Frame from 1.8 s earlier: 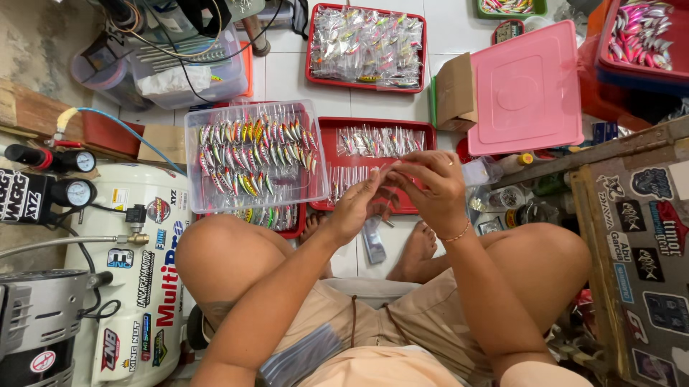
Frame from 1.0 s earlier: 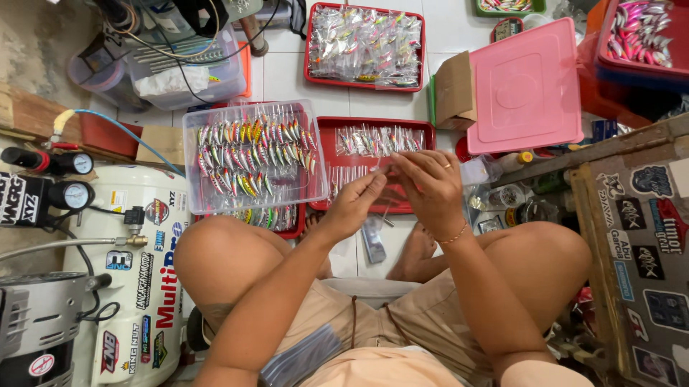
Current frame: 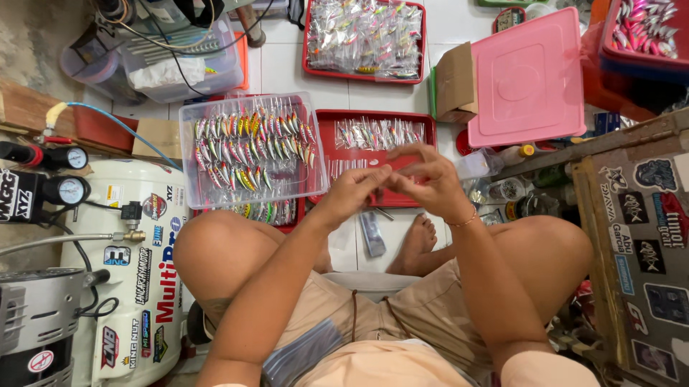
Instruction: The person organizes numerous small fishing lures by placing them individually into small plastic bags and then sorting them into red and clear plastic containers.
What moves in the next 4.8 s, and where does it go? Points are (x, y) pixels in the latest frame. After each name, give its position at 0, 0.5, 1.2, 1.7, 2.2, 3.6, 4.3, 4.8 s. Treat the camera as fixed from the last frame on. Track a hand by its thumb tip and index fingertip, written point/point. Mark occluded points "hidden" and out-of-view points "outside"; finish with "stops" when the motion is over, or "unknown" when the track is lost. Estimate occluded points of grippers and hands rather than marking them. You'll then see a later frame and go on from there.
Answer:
small clear plastic bag: (385, 181) hidden hidden hidden (386, 177) (408, 196) (403, 198) (392, 187)
pink and green fishing lure: hidden (407, 168) (394, 158) (439, 88) (474, 156) (434, 208) hidden (383, 221)
left hand: (391, 165)/(399, 171) (376, 205)/(388, 201) (329, 303)/(387, 314) outside (376, 173)/(394, 168) (393, 187)/(413, 183) (380, 187)/(410, 186) (378, 171)/(406, 185)
right hand: (388, 179)/(390, 182) (415, 154)/(419, 157) (414, 178)/(419, 181) (481, 68)/(481, 70) (499, 140)/(503, 131) (443, 180)/(456, 168) (429, 170)/(432, 159) (409, 165)/(407, 164)

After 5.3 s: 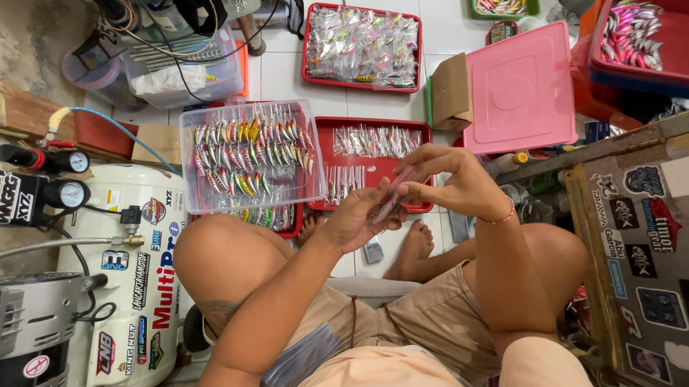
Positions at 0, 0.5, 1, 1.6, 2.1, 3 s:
small clear plastic bag: (392, 196) (395, 167) (381, 142) (374, 186) (373, 187) (369, 190)
pink and green fishing lure: (389, 204) (389, 176) (379, 149) (374, 190) (373, 192) (369, 196)
left hand: (386, 179)/(405, 195) (380, 173)/(387, 170) (338, 160)/(340, 152) (314, 158)/(314, 148) (306, 153)/(307, 147) (314, 155)/(320, 151)
right hand: (398, 191)/(407, 195) (408, 148)/(427, 128) (389, 133)/(383, 135) (373, 194)/(374, 189) (347, 201)/(348, 199) (333, 326)/(334, 322)

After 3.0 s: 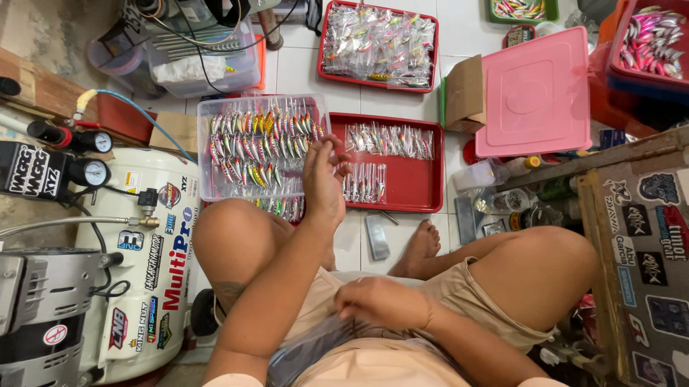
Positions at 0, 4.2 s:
right hand: (341, 314)/(342, 311) (332, 336)/(333, 324)

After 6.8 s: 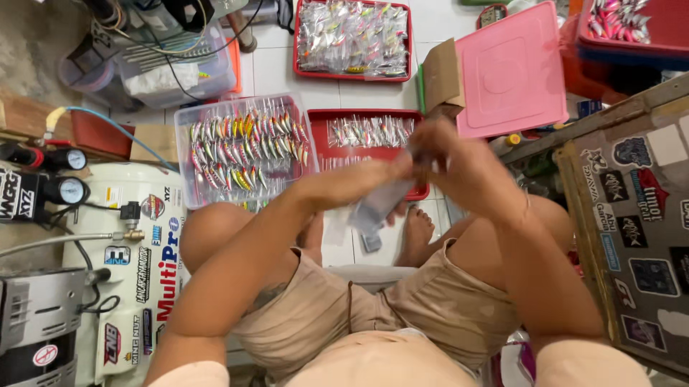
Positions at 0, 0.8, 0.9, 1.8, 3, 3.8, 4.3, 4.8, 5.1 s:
stack of clear plastic bags: (382, 200) (376, 157) (375, 157) (356, 158) (333, 320) (300, 339) stops
small clear plastic bag: hidden hidden hidden hidden (401, 96) (393, 144) (379, 159) (383, 162) (392, 176)
left hand: (407, 160)/(420, 186) (367, 132)/(393, 159) (366, 132)/(392, 160) (337, 127)/(360, 149) (318, 320)/(323, 310) (363, 134)/(382, 119) (375, 142)/(392, 133) (380, 153)/(398, 137) (386, 159)/(403, 184)
right hand: (412, 176)/(415, 142) (379, 139)/(384, 116) (377, 142)/(384, 113) (355, 207)/(354, 170) (426, 122)/(419, 109) (400, 131)/(415, 99) (384, 145)/(379, 129) (388, 150)/(390, 144) (401, 168)/(400, 168)

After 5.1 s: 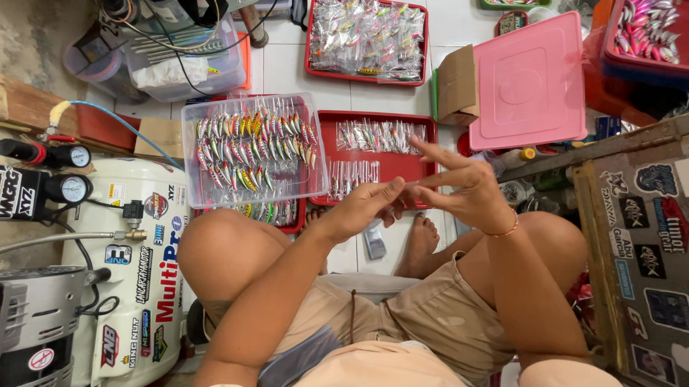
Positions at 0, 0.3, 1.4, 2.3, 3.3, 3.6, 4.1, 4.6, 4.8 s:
small clear plastic bag: (405, 197) (413, 191) (309, 257) (316, 230) (384, 186) (384, 186) (397, 184) stops
silver and olive fishing lure: hidden hidden (270, 176) (272, 175) (466, 123) (484, 123) (452, 161) (446, 189) (442, 199)
left hand: (399, 178)/(415, 204) (405, 180)/(404, 213) (274, 285)/(314, 283) (325, 249)/(346, 232) (376, 182)/(408, 163) (379, 187)/(411, 161) (409, 214)/(411, 169) (412, 208)/(411, 190) (414, 211)/(413, 196)
right hand: (414, 189)/(413, 189) (402, 201)/(408, 196) (262, 175)/(268, 180) (270, 176)/(275, 173) (478, 118)/(478, 111) (491, 121)/(488, 119) (452, 160)/(449, 157) (442, 190)/(436, 189) (439, 202)/(432, 200)

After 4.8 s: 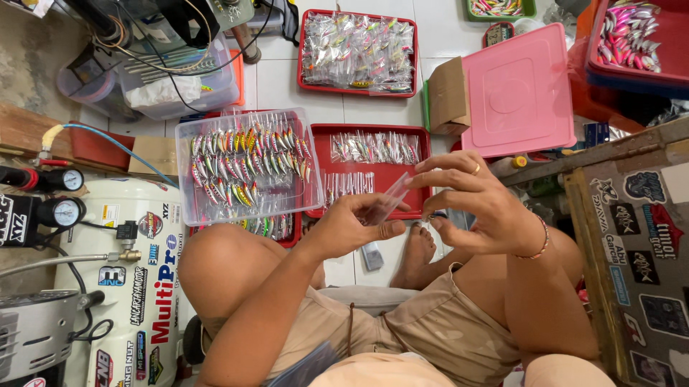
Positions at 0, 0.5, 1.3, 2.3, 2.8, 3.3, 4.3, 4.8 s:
small clear plastic bag: (388, 200) (388, 192) (391, 202) (404, 202) (404, 203) (404, 204) (402, 198) (400, 208)
silver and olive fishing lure: (433, 216) (422, 223) (423, 229) (461, 192) (456, 198) (456, 193) (419, 185) (399, 217)
left hand: (407, 227)/(405, 211) (389, 194)/(397, 193) (384, 200)/(387, 190) (396, 212)/(404, 197) (396, 210)/(405, 198) (397, 211)/(406, 198) (383, 191)/(415, 189) (389, 196)/(420, 211)
right hand: (430, 219)/(423, 217) (425, 225)/(416, 224) (424, 233)/(417, 232) (467, 195)/(461, 182) (459, 201)/(456, 188) (463, 195)/(459, 183) (433, 165)/(433, 153) (419, 196)/(425, 192)

